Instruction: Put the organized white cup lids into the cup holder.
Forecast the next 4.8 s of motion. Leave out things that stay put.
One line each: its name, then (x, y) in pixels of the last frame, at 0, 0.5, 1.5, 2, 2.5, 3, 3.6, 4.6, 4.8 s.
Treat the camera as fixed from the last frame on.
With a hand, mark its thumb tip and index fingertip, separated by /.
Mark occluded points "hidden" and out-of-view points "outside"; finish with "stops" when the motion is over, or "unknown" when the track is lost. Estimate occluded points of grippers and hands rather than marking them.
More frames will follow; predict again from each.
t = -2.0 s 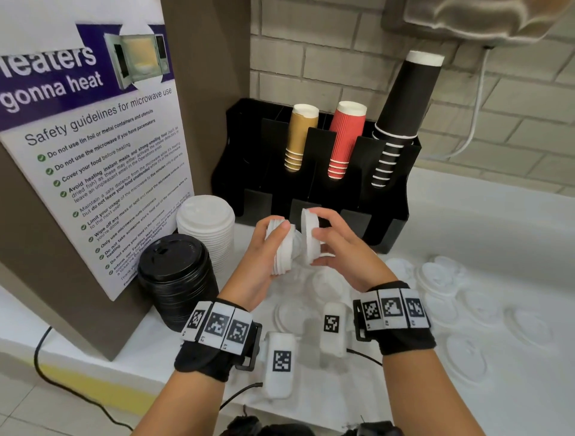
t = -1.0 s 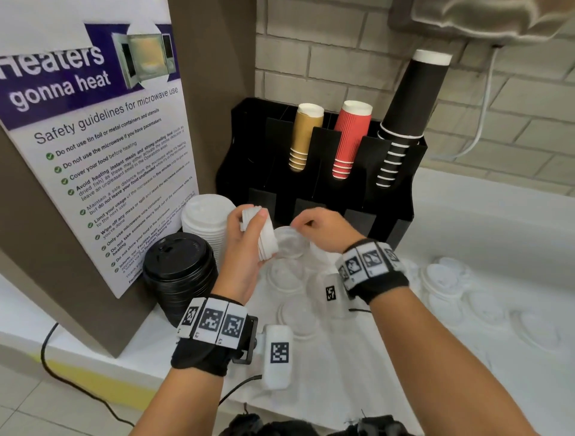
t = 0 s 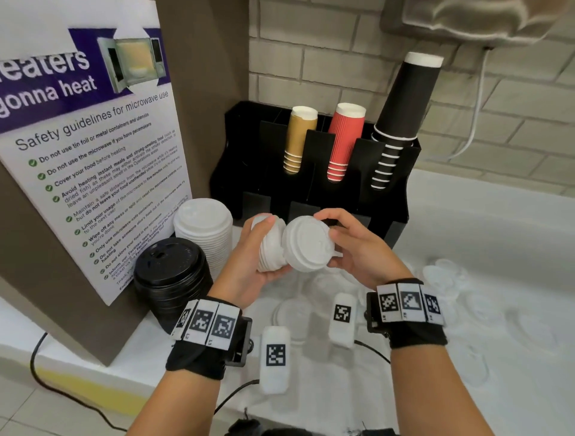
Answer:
stack of small white lids: (270, 243) (280, 244) (292, 241) (269, 231) (261, 229) (278, 239) (266, 233) (286, 251) (285, 247)
small white cup lid: (286, 283) (286, 283) (286, 283) (286, 283) (277, 274) (295, 237) hidden hidden hidden
small white cup lid: (295, 317) (295, 317) (295, 317) (295, 317) (295, 317) (295, 317) (295, 317) (304, 253) (301, 248)
left hand: (274, 219)/(278, 216) (281, 221)/(284, 214) (291, 222)/(289, 209) (272, 214)/(266, 203) (265, 211)/(258, 201) (282, 219)/(281, 210) (273, 216)/(263, 204) (298, 231)/(292, 222) (292, 231)/(288, 218)
right hand: (325, 232)/(313, 219) (297, 258)/(305, 212) (289, 267)/(295, 212) (291, 226)/(284, 221) (280, 283)/(272, 250) (297, 253)/(293, 211) (286, 303)/(283, 259) (307, 269)/(303, 225) (299, 264)/(302, 224)

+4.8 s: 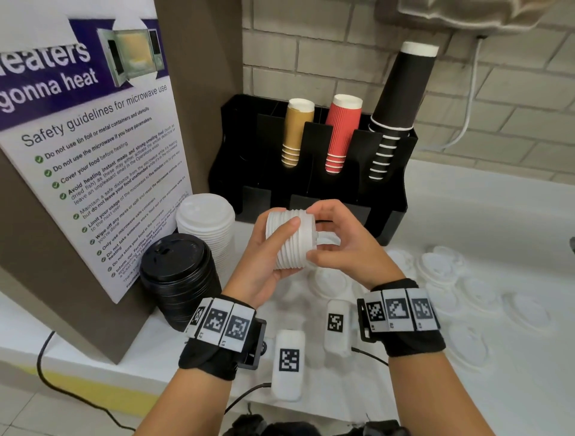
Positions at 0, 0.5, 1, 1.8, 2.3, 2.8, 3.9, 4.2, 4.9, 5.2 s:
stack of small white lids: (291, 239) (280, 228) (285, 227) (297, 230) (288, 225) (282, 225) (294, 260) (299, 268) stops
small white cup lid: (328, 240) (321, 243) (338, 204) (318, 230) hidden hidden hidden hidden hidden hidden
small white cup lid: hidden hidden (316, 249) (320, 249) (321, 249) (317, 230) hidden hidden hidden hidden
small white cup lid: (330, 282) (330, 282) (330, 282) (330, 282) (330, 282) (330, 282) (330, 282) (332, 281) (339, 278) (343, 269)
left hand: (298, 222)/(292, 211) (285, 215)/(278, 200) (291, 215)/(283, 199) (303, 216)/(295, 204) (293, 214)/(281, 200) (288, 214)/(276, 200) (280, 234)/(293, 243) (282, 241)/(289, 253) (306, 265)/(288, 231) (304, 283)/(288, 243)
right hand: (306, 255)/(307, 215) (312, 247)/(333, 230) (330, 212)/(343, 191) (307, 247)/(314, 202) (313, 243)/(323, 236) (312, 236)/(318, 218) (297, 253)/(302, 232) (295, 265)/(301, 238) (336, 297)/(331, 259) (342, 283)/(338, 253)

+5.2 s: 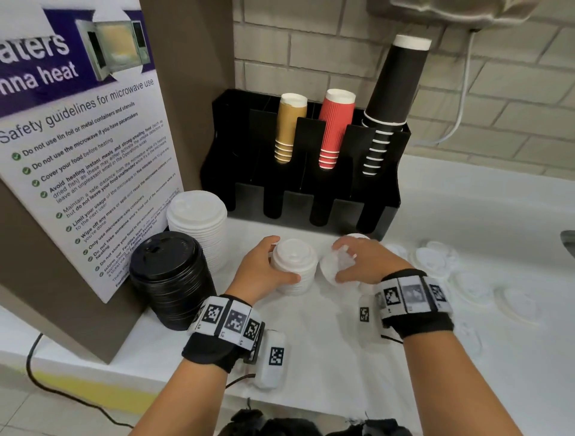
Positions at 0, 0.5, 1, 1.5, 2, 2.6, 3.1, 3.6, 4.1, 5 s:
small white cup lid: (336, 265) (298, 249) hidden hidden hidden hidden hidden hidden hidden hidden
small white cup lid: (357, 238) (357, 238) (348, 246) (342, 251) (322, 237) (304, 246) (311, 246) (316, 240) (322, 240) (304, 249)
left hand: (298, 279)/(282, 239) (301, 278)/(282, 238) (306, 276)/(292, 241) (307, 278)/(295, 243) (306, 277)/(293, 239) (312, 279)/(295, 238) (314, 274)/(298, 238) (289, 251)/(285, 234) (291, 249)/(286, 242) (286, 245)/(288, 241)
right hand: (335, 279)/(331, 249) (292, 264)/(288, 237) (315, 236)/(320, 222) (334, 273)/(335, 241) (319, 259)/(310, 221) (307, 274)/(298, 229) (309, 273)/(301, 228) (310, 261)/(312, 223) (313, 260)/(319, 223) (297, 277)/(298, 229)

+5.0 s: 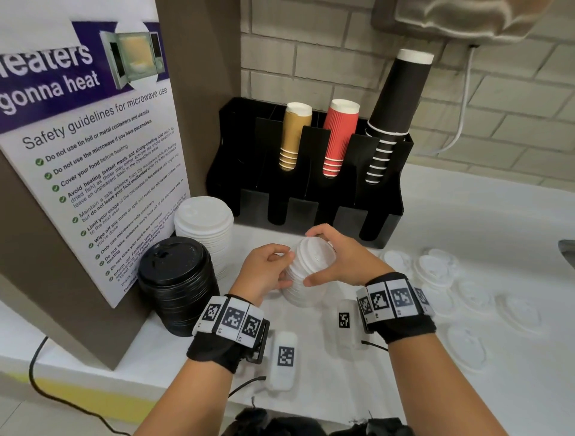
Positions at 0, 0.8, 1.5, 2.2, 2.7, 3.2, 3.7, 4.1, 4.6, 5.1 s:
stack of small white lids: (305, 280) (312, 274) (332, 269) stops
small white cup lid: (438, 299) (412, 289) (392, 281) (347, 255) hidden hidden hidden hidden hidden hidden
small white cup lid: hidden hidden hidden hidden (383, 287) (382, 289) (367, 237) (340, 250) (340, 254) hidden
small white cup lid: (465, 347) (465, 347) (465, 347) (465, 347) (465, 347) (465, 347) (465, 347) (465, 347) (465, 347) (442, 319)
left hand: (292, 252)/(292, 248) (301, 249)/(297, 246) (341, 283)/(330, 233) (344, 278)/(321, 223) (343, 280)/(327, 252) (346, 273)/(328, 251) (344, 275)/(330, 239) (345, 275)/(320, 227) (345, 280)/(334, 237) (346, 275)/(331, 232)
right hand: (303, 283)/(304, 236) (347, 239)/(344, 222) (387, 299)/(384, 263) (333, 273)/(326, 240) (373, 256)/(370, 249) (382, 309)/(368, 278) (360, 241)/(364, 221) (331, 260)/(325, 243) (334, 267)/(331, 246) (379, 253)/(375, 247)

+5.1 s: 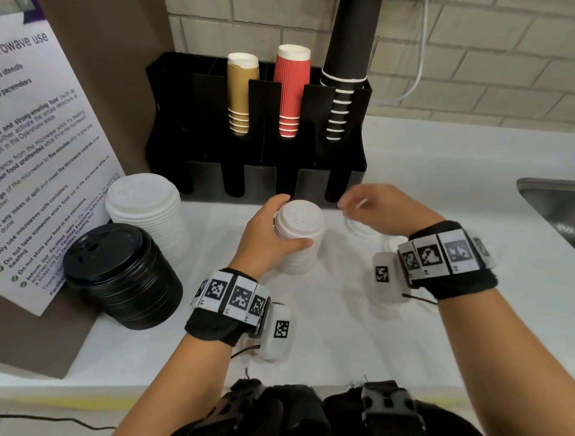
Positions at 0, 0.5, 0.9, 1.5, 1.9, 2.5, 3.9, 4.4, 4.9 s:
stack of small white lids: (299, 236) (303, 236) (311, 235) (315, 240) (315, 242) (317, 242) (333, 238) stops
small white cup lid: (413, 272) (382, 247) (356, 225) (344, 212) (323, 212) (321, 219) hidden hidden hidden
small white cup lid: (403, 221) (403, 221) (403, 221) (403, 221) (403, 221) (403, 221) (395, 217) (359, 209) (339, 219)
left hand: (309, 240)/(291, 198) (313, 241)/(296, 204) (324, 246)/(305, 209) (325, 244)/(308, 202) (327, 245)/(312, 206) (326, 250)/(310, 206) (343, 232)/(336, 201) (344, 244)/(310, 191) (345, 246)/(316, 189)
right hand: (342, 213)/(337, 208) (376, 302)/(368, 269) (346, 235)/(346, 206) (343, 211)/(345, 194) (322, 206)/(318, 193) (315, 228)/(311, 205) (387, 230)/(388, 209) (355, 213)/(347, 187) (331, 231)/(321, 204)

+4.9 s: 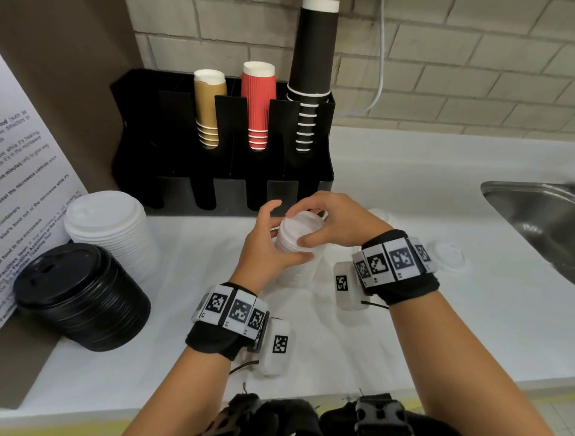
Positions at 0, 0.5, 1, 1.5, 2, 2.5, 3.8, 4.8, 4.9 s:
small white cup lid: (335, 226) (333, 225) (339, 210) (301, 226) (300, 228) hidden hidden hidden hidden
small white cup lid: (406, 247) (406, 247) (406, 247) (406, 247) (406, 247) (365, 254) (303, 228) hidden hidden
small white cup lid: hidden hidden hidden hidden hidden hidden hidden (348, 227) (331, 221)
left hand: (312, 255)/(282, 201) (313, 254)/(298, 225) (313, 252)/(290, 211) (313, 252)/(272, 200) (313, 250)/(297, 214) (312, 250)/(295, 215) (312, 246)/(296, 218) (315, 247)/(293, 211) (314, 248)/(293, 209)
right hand: (296, 242)/(286, 216) (323, 237)/(326, 220) (335, 205)/(340, 194) (297, 240)/(289, 222) (301, 231)/(303, 216) (362, 269)/(359, 240) (297, 235)/(296, 213) (344, 226)/(352, 207) (327, 219)/(333, 200)

